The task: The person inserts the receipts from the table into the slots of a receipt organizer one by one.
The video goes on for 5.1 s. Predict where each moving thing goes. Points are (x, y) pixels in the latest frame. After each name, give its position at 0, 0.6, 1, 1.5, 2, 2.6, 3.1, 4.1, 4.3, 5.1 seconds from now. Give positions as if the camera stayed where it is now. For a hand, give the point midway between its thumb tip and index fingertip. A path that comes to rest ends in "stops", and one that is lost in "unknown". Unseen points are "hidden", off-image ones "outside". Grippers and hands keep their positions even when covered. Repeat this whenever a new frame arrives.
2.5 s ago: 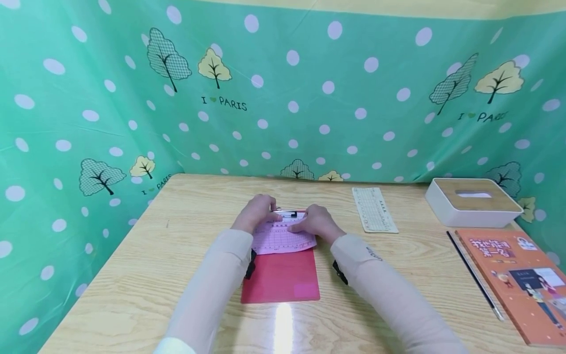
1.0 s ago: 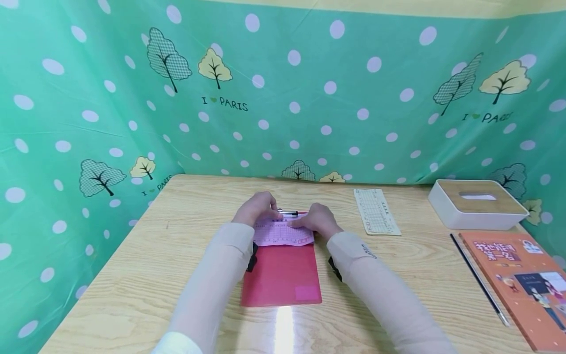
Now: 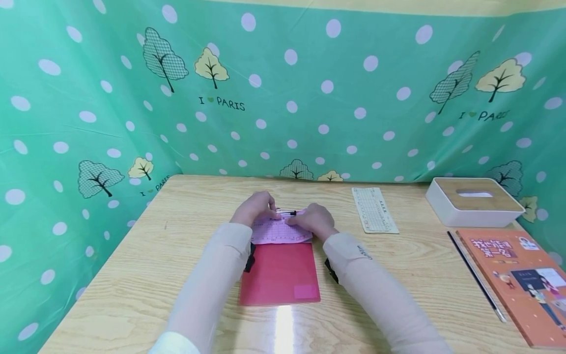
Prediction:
right hand: (292, 223) (290, 226) (290, 226) (290, 226) (294, 226) (308, 229) (329, 220) (383, 225) stops

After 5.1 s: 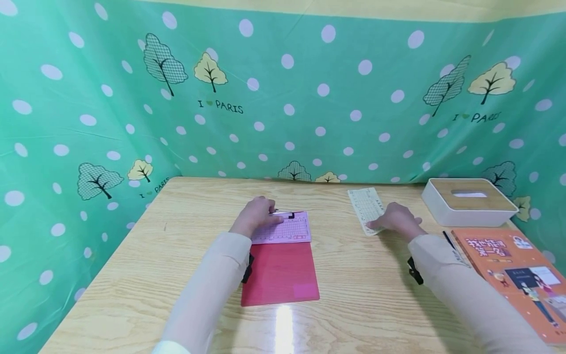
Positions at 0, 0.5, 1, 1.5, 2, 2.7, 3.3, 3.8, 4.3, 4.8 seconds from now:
pale yellow receipt: (369, 210) (370, 209) (369, 211) (367, 210) (359, 203) (316, 236) (287, 241) (282, 240) stops
right hand: (379, 223) (379, 225) (383, 222) (382, 212) (373, 201) (331, 228) (302, 231) (293, 228) stops

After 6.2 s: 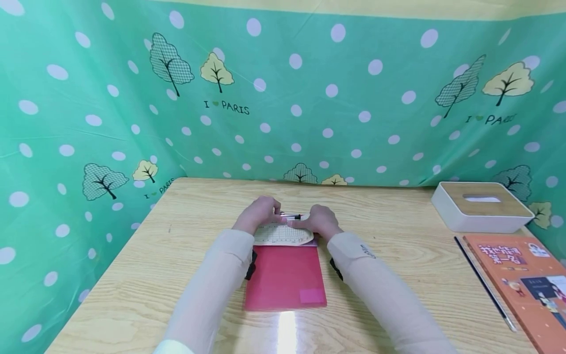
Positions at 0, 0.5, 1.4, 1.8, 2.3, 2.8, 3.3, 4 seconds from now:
right hand: (296, 226) (299, 228) (304, 220) (304, 231) (310, 229) stops

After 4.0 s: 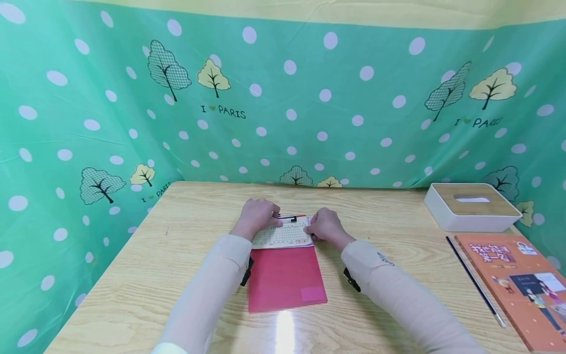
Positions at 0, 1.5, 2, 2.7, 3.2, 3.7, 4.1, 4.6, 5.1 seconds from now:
left hand: (275, 225) (274, 225) (274, 225) (274, 226) (274, 226) (271, 227) (271, 226) (272, 228) (276, 236)
right hand: (306, 232) (304, 231) (305, 231) (305, 230) (286, 244) (283, 246) (283, 244) (285, 243) (294, 239)

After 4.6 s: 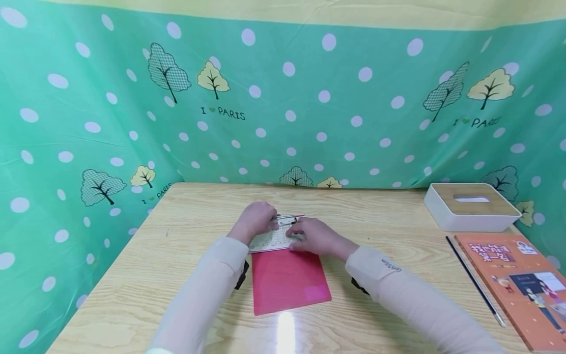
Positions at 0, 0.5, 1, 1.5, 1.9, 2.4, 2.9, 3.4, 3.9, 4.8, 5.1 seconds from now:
pale yellow receipt: (278, 236) (284, 237) (294, 239) (302, 235) (310, 231) (312, 228) (307, 229) (313, 228) stops
red clipboard receipt organizer: (287, 264) (289, 266) (298, 268) (306, 264) (312, 257) stops
left hand: (272, 228) (276, 237) (276, 239) (284, 236) (291, 229) (294, 225) (295, 226) (295, 227) (295, 228) stops
right hand: (285, 244) (294, 240) (308, 243) (315, 241) (322, 236) (323, 234) (306, 219) (305, 222) (317, 249) (324, 252) (325, 252)

